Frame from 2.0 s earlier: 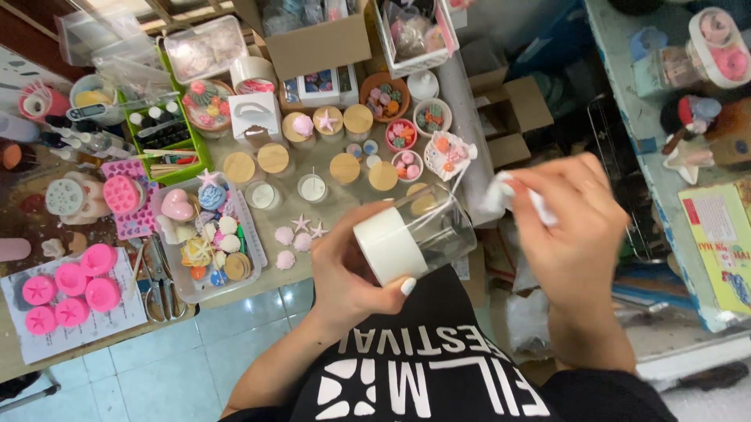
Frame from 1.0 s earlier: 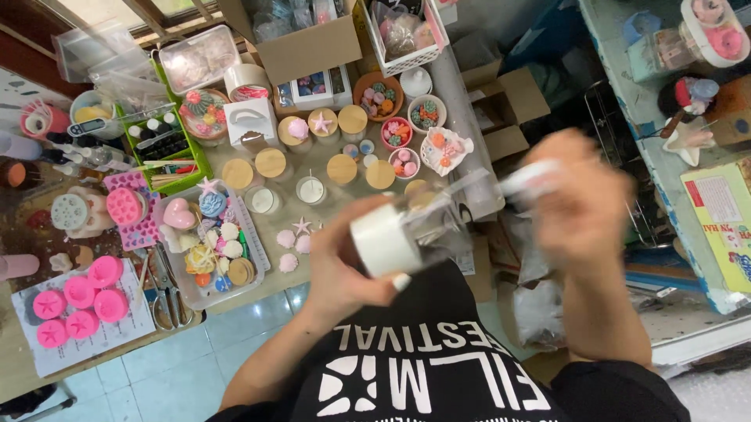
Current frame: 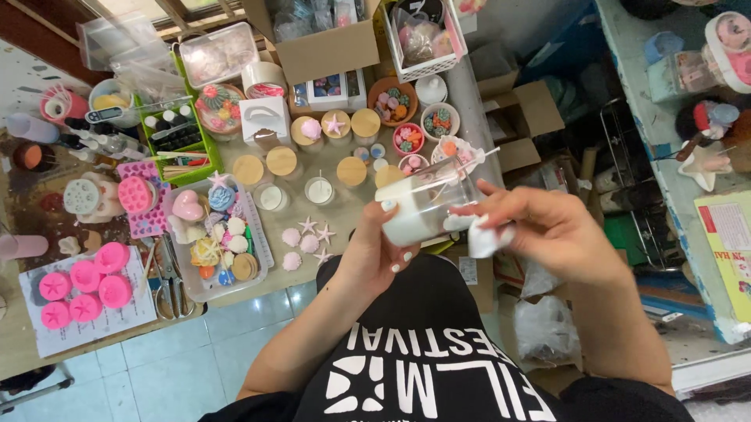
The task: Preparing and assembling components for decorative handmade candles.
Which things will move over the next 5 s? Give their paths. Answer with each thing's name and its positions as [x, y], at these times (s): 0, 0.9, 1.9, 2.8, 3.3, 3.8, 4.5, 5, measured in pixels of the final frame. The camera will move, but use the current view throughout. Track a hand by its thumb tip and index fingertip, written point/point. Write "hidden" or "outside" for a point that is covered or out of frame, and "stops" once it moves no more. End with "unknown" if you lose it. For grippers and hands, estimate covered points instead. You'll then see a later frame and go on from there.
glass jar with white wax and wick: [425, 204] [423, 294] [428, 248] [432, 277] [434, 280] [369, 222] [347, 186] [348, 174]
crumpled white tissue: [483, 234] [464, 263] [487, 203] [454, 249] [505, 234] hidden hidden hidden
left hand: [388, 202]/[420, 203] [411, 256]/[426, 329] [391, 216]/[432, 235] [409, 238]/[425, 289] [403, 262]/[440, 294] [339, 225]/[341, 225] [338, 211]/[304, 194] [307, 194]/[274, 185]
right hand: [504, 226]/[480, 218] [483, 297]/[491, 292] [504, 204]/[514, 192] [453, 261]/[440, 236] [513, 237]/[484, 222] [370, 234]/[377, 197] [343, 201]/[355, 153] [348, 192]/[345, 144]

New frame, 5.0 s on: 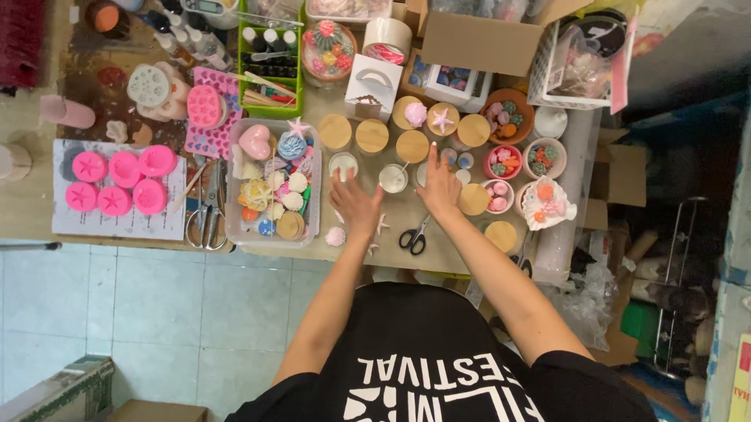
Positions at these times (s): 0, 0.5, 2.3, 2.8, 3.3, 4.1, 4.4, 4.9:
glass jar with white wax and wick: [425, 176] [441, 175] stops
white ribbed cup candle with pink and orange decorations: [498, 196] [498, 196] outside [629, 421] [637, 396] [584, 185] [513, 185] [482, 187]
glass jar with bamboo lid: [473, 199] [473, 199] [473, 199] [473, 199] [473, 199] [456, 180] [457, 187] [464, 193]
left hand: [379, 186]/[351, 168] [373, 182]/[360, 161] [588, 389]/outside outside [609, 281]/[677, 326] [463, 203]/[482, 187] [457, 205]/[463, 198] [441, 229]/[455, 203]
right hand: [417, 192]/[435, 144] [439, 243]/[459, 211] outside unknown

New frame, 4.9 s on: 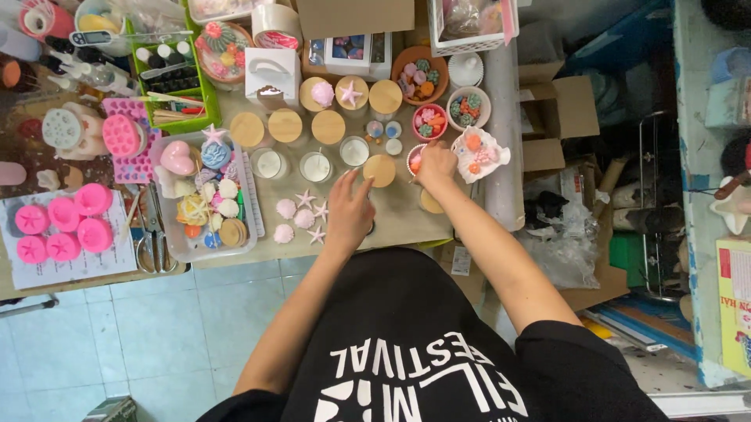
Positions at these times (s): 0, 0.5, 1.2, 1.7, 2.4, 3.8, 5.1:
left hand: [368, 207]/[372, 178] [305, 233]/[292, 212] [298, 240]/[285, 220] [297, 240]/[285, 221] [337, 232]/[331, 213] [330, 233]/[341, 225] [296, 253]/[303, 246]
right hand: [415, 182]/[439, 143] [430, 154]/[427, 139] [423, 144]/[421, 134] [428, 152]/[426, 139] [420, 158]/[418, 135] [418, 169]/[428, 156] [434, 228]/[450, 197]

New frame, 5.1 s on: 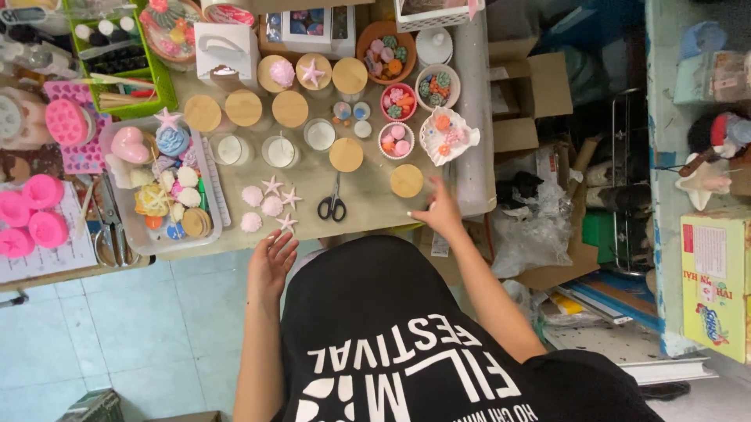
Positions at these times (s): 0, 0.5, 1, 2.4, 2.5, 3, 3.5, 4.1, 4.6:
glass jar with bamboo lid: [406, 181] [375, 186] [376, 182] [341, 54] stops
glass jar with bamboo lid: [202, 114] [202, 114] [202, 114] [202, 114] [202, 114] [202, 114] [202, 114] [202, 114] [222, 109]
pink wax seashell: [282, 73] [282, 73] [282, 73] [282, 73] [282, 73] [266, 73] [249, 73] hidden hidden
pink wax starfish: [312, 73] [312, 73] [312, 73] [312, 73] [312, 76] [310, 91] [251, 102] [172, 153] [172, 153]
left hand: [270, 239]/[279, 231] [273, 247]/[280, 240] [272, 256]/[280, 248] [247, 226]/[251, 219] [243, 211]/[245, 203] [306, 96]/[299, 66] [257, 89]/[245, 70] [190, 159]/[166, 134] [237, 135]/[213, 89]
right hand: [413, 214]/[430, 182] [371, 204]/[388, 170] [370, 196]/[388, 160] [312, 101]/[314, 84] [315, 91]/[315, 74] [315, 97]/[317, 73] [258, 119]/[272, 90] [215, 170]/[214, 150] [338, 166]/[360, 132]

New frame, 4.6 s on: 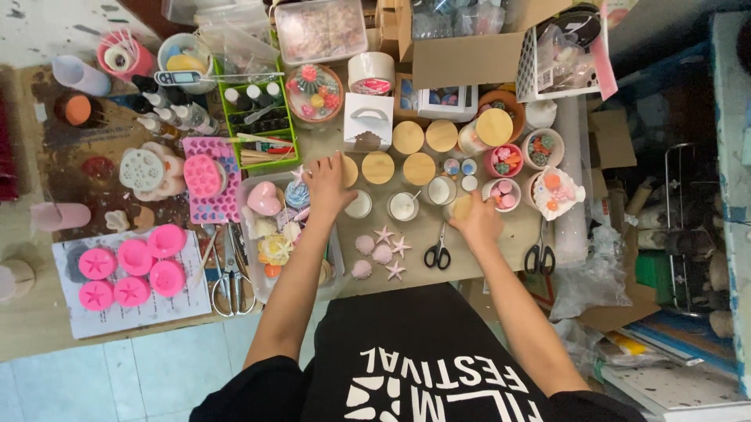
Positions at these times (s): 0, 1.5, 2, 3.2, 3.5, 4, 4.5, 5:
glass jar with white wax and wick: [440, 191] [440, 191] [434, 183] [444, 188] [444, 188] [444, 188] [436, 185] [429, 180]
crumpled white tissue: hidden [498, 185] hidden [513, 225] [512, 238] hidden hidden hidden
glass jar with bamboo lid: [462, 210] [446, 116] stops
glass jar with bamboo lid: [345, 171] [407, 116] stops
glass jar with bamboo lid: [377, 168] [377, 168] [377, 168] [424, 161] [426, 159] [417, 152] stops
left hand: [356, 194]/[337, 152] [416, 138]/[417, 87] [370, 129]/[364, 127] [430, 183]/[417, 144] [432, 183]/[423, 138] [399, 164]/[384, 141] [355, 222]/[353, 175] [355, 207]/[355, 172]
right hand: [452, 222]/[474, 191] [479, 175]/[493, 157] [436, 183]/[443, 165] [502, 217]/[509, 205] [502, 230]/[509, 219] [447, 195]/[452, 184] [442, 189]/[443, 184] [442, 195]/[435, 204]

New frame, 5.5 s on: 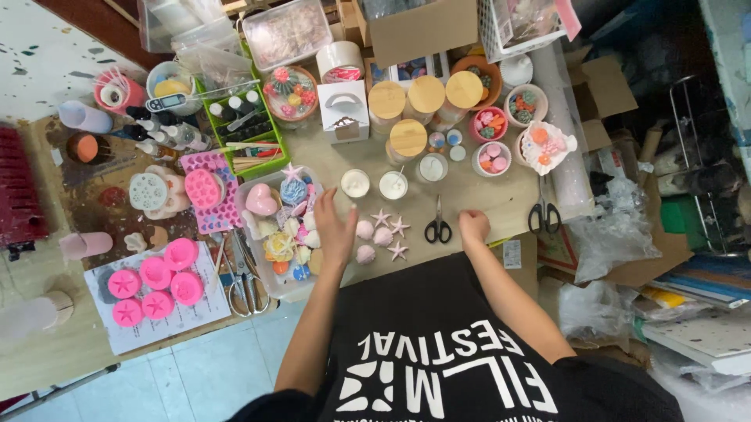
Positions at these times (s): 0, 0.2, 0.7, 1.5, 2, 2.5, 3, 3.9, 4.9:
crumpled white tissue: hidden [486, 209] [470, 212] stops
left hand: [354, 209]/[334, 187] [335, 238]/[322, 222] [339, 291]/[343, 293] [325, 373]/[321, 375] outside outside outside outside [19, 313]/[28, 293]
right hand: [465, 209]/[467, 211] [481, 209]/[494, 200] [487, 206]/[487, 205] [371, 268]/[378, 226] [220, 255]/[216, 226] [143, 232]/[135, 213] [119, 224]/[118, 211] [97, 296]/[103, 291] [32, 298]/[44, 284]

